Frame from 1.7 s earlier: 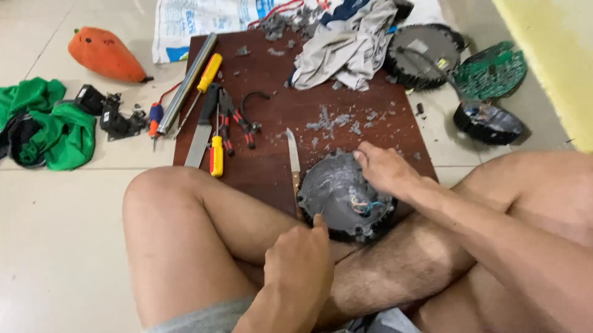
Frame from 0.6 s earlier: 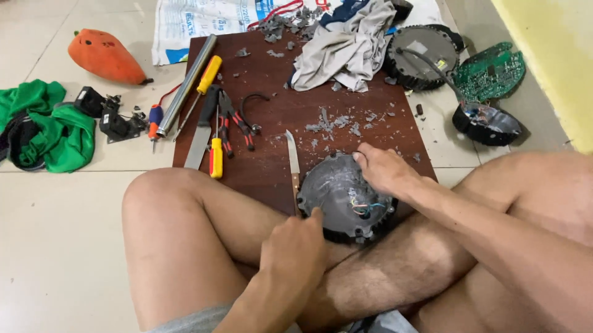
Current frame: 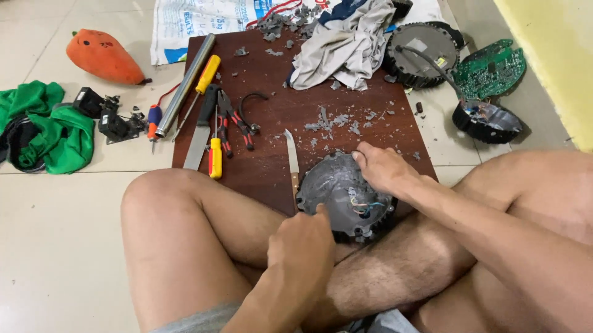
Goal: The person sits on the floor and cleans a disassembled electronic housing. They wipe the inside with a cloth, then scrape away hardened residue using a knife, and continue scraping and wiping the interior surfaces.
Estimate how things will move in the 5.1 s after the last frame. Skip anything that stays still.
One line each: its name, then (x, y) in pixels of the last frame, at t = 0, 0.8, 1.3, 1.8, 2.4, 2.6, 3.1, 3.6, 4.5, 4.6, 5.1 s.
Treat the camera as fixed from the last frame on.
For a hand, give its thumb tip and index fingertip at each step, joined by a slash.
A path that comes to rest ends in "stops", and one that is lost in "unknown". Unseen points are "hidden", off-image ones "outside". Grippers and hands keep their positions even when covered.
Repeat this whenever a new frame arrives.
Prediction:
round black finned housing with gray interior and colored wires: (346, 197) (361, 152) (359, 155) (368, 145) (387, 125) (375, 128) (365, 124) (427, 86) (447, 84) (455, 83) (454, 83)
blue-handled screwdriver: (323, 199) (269, 141) stops
wooden-handled knife: (294, 172) (294, 172) (295, 155) (298, 118) (323, 146) (286, 171) (295, 172) (281, 151) (258, 115) stops
light gray cloth with navy trim: (341, 44) (341, 44) (341, 44) (341, 44) (341, 44) (341, 44) (341, 44) (341, 44) (346, 27) (347, 72) (345, 104)
left hand: (315, 246)/(314, 218) (262, 159)/(253, 159) (293, 166)/(280, 161) (294, 135)/(293, 126) (315, 150)/(316, 150) (333, 162)/(329, 165) (330, 162)/(328, 169) (279, 131)/(275, 132) (323, 27)/(327, 40) (355, 114)/(348, 132) (349, 111)/(337, 100)
right hand: (359, 152)/(357, 155) (388, 155)/(410, 158) (393, 147)/(405, 135) (385, 154)/(404, 152) (409, 122)/(427, 114) (404, 132)/(417, 112) (400, 137)/(407, 113) (464, 97)/(481, 82) (464, 105)/(458, 102) (467, 102)/(460, 98) (472, 97)/(500, 108)

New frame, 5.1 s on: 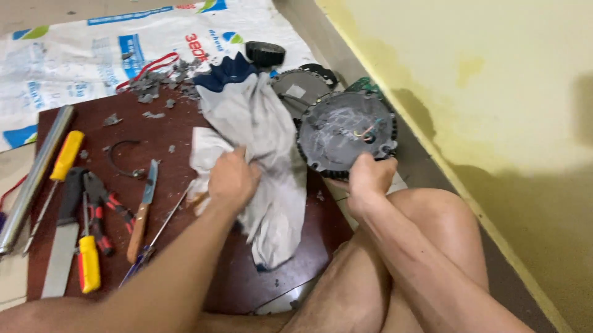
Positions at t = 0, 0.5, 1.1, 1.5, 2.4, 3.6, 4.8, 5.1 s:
round black finned housing with gray interior and colored wires: (347, 133) (359, 126) (318, 124) (105, 232) (20, 239) (112, 236) (282, 236) (303, 218)
light gray cloth with navy trim: (252, 157) (263, 182) (227, 198) (194, 194) (221, 100) (249, 135) (247, 140) (241, 158)
left hand: (256, 167)/(243, 155) (297, 228)/(297, 231) (240, 221)/(226, 199) (84, 278)/(103, 254) outside/(25, 271) (91, 276)/(97, 256) (248, 190)/(257, 165) (178, 170)/(176, 177)
right hand: (363, 147)/(389, 152) (377, 147)/(401, 150) (341, 146)/(352, 137) (168, 212)/(150, 196) (234, 89)/(238, 68) (263, 156)/(271, 152) (298, 221)/(311, 209) (333, 193)/(331, 169)

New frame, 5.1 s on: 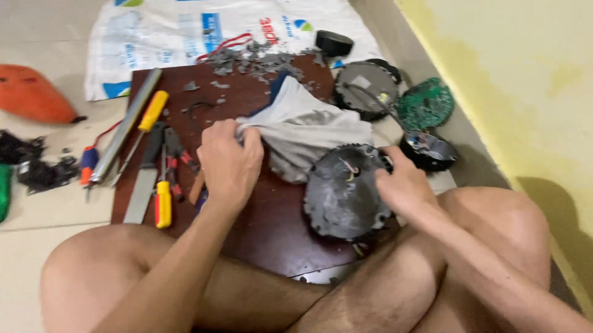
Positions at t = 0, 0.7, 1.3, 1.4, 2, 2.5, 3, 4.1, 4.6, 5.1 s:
light gray cloth with navy trim: (301, 128) (271, 178) (274, 179) (274, 171) (285, 178) (273, 180) (273, 203) (281, 216) (264, 202) (276, 209)
left hand: (246, 132)/(242, 139) (322, 222)/(326, 223) (307, 228)/(322, 220) (295, 208)/(315, 200) (267, 145)/(261, 143) (308, 219)/(320, 207) (323, 214)/(325, 207) (322, 206)/(327, 198) (310, 207)/(319, 199) (315, 198)/(320, 185)
right hand: (382, 171)/(380, 151) (375, 176)/(366, 149) (378, 176)/(365, 151) (377, 177)/(364, 152) (382, 175)/(370, 153) (379, 175)/(367, 150) (377, 175)/(368, 151) (378, 176)/(371, 151) (377, 178)/(362, 152) (376, 177)/(364, 153)

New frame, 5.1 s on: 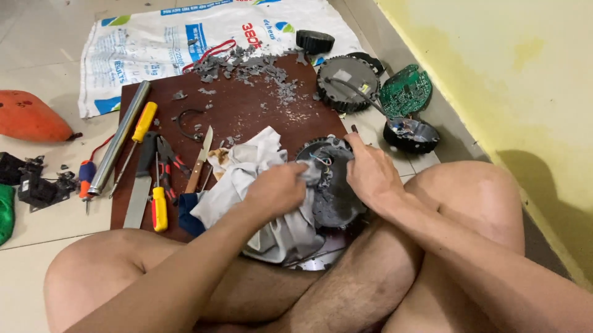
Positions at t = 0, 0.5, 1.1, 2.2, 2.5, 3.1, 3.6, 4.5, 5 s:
round black finned housing with gray interior and colored wires: (332, 181) (343, 161) (324, 182) (285, 140) (295, 126) (334, 145) (298, 121) (313, 177) (314, 177)
wooden-handled knife: (199, 164) (199, 164) (199, 164) (199, 164) (199, 164) (199, 164) (199, 164) (215, 179) (279, 201)
light gray cloth with navy trim: (255, 194) (253, 164) (372, 41) (348, 99) stops
left hand: (298, 185)/(305, 175) (192, 120)/(204, 109) (304, 7)/(312, 23) (257, 220)/(263, 215) (256, 222)/(264, 218) (256, 224)/(264, 220) (261, 221)/(263, 218) (205, 196)/(202, 203) (261, 221)/(263, 212)
right hand: (357, 162)/(345, 141) (365, 155)/(366, 125) (353, 167)/(349, 147) (317, 157)/(309, 132) (327, 140)/(324, 118) (365, 162)/(377, 139) (322, 129)/(337, 111) (347, 161)/(351, 145) (349, 163)/(348, 136)

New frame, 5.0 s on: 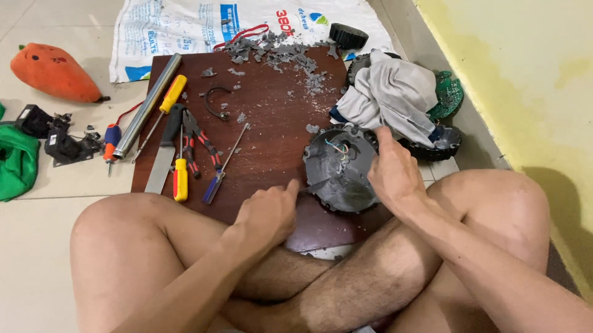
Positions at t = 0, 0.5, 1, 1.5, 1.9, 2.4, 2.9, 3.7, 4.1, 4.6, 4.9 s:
round black finned housing with gray interior and colored wires: (343, 168) (342, 168) (340, 169) (340, 166) (341, 166) (340, 170) (333, 171) (334, 165) (336, 165) (330, 162) (355, 159)
wooden-handled knife: (304, 189) (315, 193) (314, 197) (316, 200) (318, 201) (314, 211) (311, 208) (311, 200) (321, 214) (310, 207) (305, 191)
left hand: (285, 206)/(287, 198) (290, 207)/(294, 205) (294, 219)/(292, 224) (298, 222)/(297, 229) (295, 217)/(295, 226) (306, 209)/(307, 217) (304, 208)/(306, 207) (289, 226)/(300, 210) (311, 214)/(320, 214) (303, 208)/(312, 204) (301, 200)/(298, 194)
right hand: (381, 158)/(381, 131) (384, 158)/(373, 130) (382, 159)/(370, 133) (383, 159)/(371, 132) (383, 158)/(372, 134) (382, 159)/(370, 134) (375, 160)/(358, 132) (378, 157)/(367, 135) (342, 139)/(354, 110) (338, 189)/(360, 181) (385, 147)/(402, 143)

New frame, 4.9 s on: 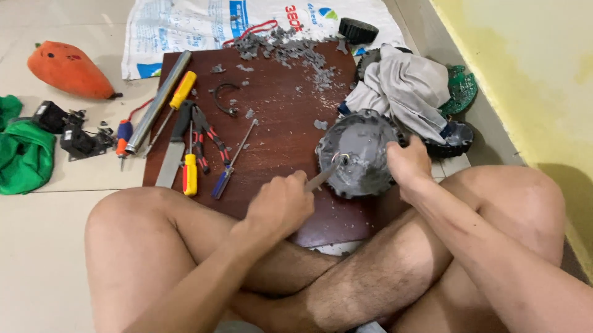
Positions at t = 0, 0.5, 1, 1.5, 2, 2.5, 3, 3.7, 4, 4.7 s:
round black finned housing with gray interior and colored wires: (359, 154) (346, 157) (342, 157) (335, 156) (334, 156) (332, 158) stops
wooden-handled knife: (309, 185) (265, 213) (261, 222) (262, 214) (263, 211) (266, 208) (272, 189) (322, 233) (325, 243) (327, 255)
left hand: (305, 195)/(302, 189) (296, 193)/(298, 194) (309, 194)/(305, 200) (311, 195)/(309, 198) (311, 185)/(303, 193) (308, 185)/(310, 193) (321, 183)/(319, 188) (338, 208)/(344, 222) (344, 212)/(349, 226) (343, 209)/(348, 232)
right hand: (390, 142)/(407, 138) (381, 159)/(386, 137) (381, 158)/(382, 138) (374, 155)/(377, 140) (373, 154)/(376, 141) (368, 156)/(368, 138) (370, 155)/(369, 137) (371, 157)/(367, 139) (367, 157)/(363, 140) (370, 159)/(365, 133)

